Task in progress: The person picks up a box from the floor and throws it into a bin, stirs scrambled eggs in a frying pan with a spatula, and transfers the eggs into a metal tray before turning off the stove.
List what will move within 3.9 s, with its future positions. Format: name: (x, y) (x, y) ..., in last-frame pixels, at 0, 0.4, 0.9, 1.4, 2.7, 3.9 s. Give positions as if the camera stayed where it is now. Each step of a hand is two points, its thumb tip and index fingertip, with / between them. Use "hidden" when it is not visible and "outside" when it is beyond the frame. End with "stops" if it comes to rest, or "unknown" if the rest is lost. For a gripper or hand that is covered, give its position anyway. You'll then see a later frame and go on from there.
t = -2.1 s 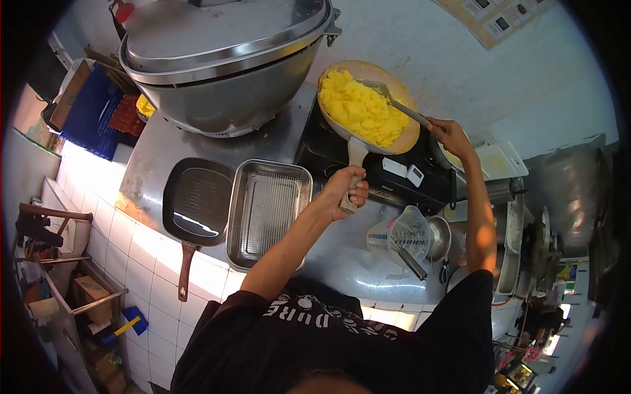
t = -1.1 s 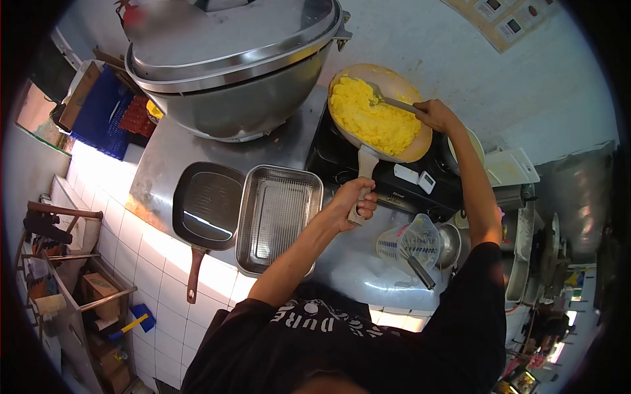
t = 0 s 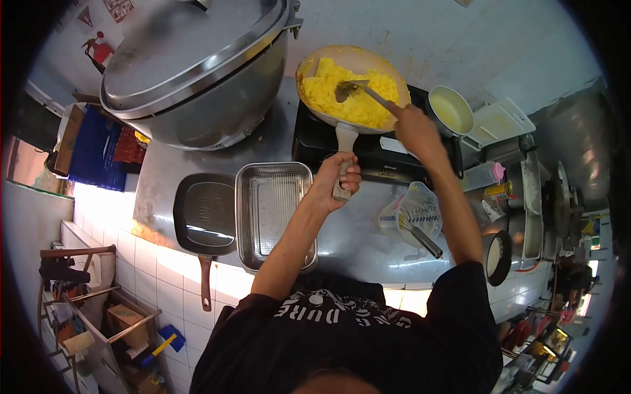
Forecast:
gray slotted spatula: (373, 95) (385, 105) (404, 116) (391, 124) (370, 92) (329, 82)
scrambled eggs: (349, 96) (351, 95) (350, 92) (353, 88) (344, 86) (358, 79)
right hand: (406, 126)/(396, 106) (412, 132)/(404, 115) (436, 138)/(430, 122) (427, 149)/(419, 133) (381, 109)/(383, 109) (343, 91)/(343, 90)

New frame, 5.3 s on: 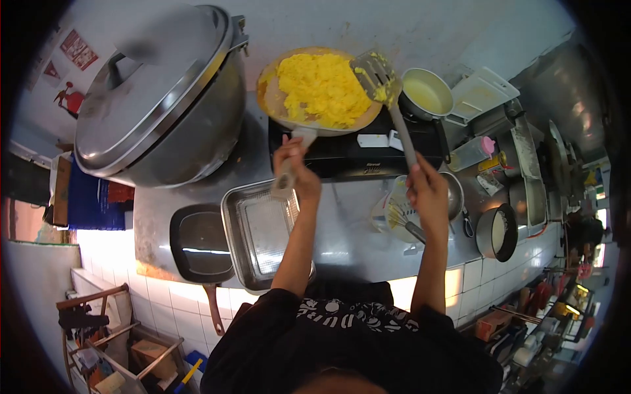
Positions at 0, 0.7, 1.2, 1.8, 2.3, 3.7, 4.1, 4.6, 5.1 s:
beige frying pan: (319, 93) (310, 107) (241, 264) (230, 282) (238, 276) (240, 275) (244, 280) (243, 273) (224, 265)
gray slotted spatula: (396, 113) (411, 121) (333, 213) (286, 239) (266, 238) (308, 245) (282, 243) (297, 248) (302, 257)
scrambled eggs: (323, 90) (321, 104) (256, 247) (238, 274) (251, 272) (276, 273) (272, 261) (278, 264) (283, 255)
left hand: (297, 148)/(299, 148) (196, 160)/(210, 169) (140, 374)/(150, 369) (157, 335)/(164, 337) (184, 293)/(185, 300) (191, 326)/(188, 324) (204, 373)/(195, 363) (206, 350)/(195, 341) (168, 353)/(166, 345)
right hand: (415, 165)/(412, 155) (430, 175)/(427, 164) (382, 253)/(378, 234) (331, 263)/(323, 248) (315, 254)/(303, 243) (348, 264)/(338, 250) (330, 261)/(318, 249) (347, 269)/(336, 256) (350, 269)/(337, 258)

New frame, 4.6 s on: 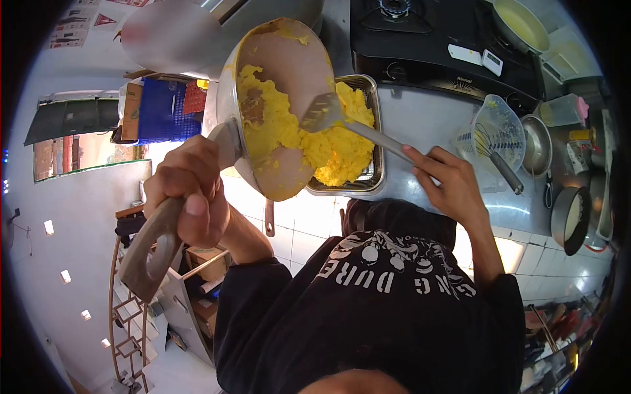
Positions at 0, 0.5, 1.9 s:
beige frying pan: (277, 110) (264, 115) (260, 147)
gray slotted spatula: (365, 131) (371, 147) (318, 124)
left hand: (197, 200)/(196, 194) (164, 207)/(171, 204) (170, 253)/(183, 253)
right hand: (420, 171)/(409, 150) (423, 175)/(410, 157) (400, 94)/(387, 95)

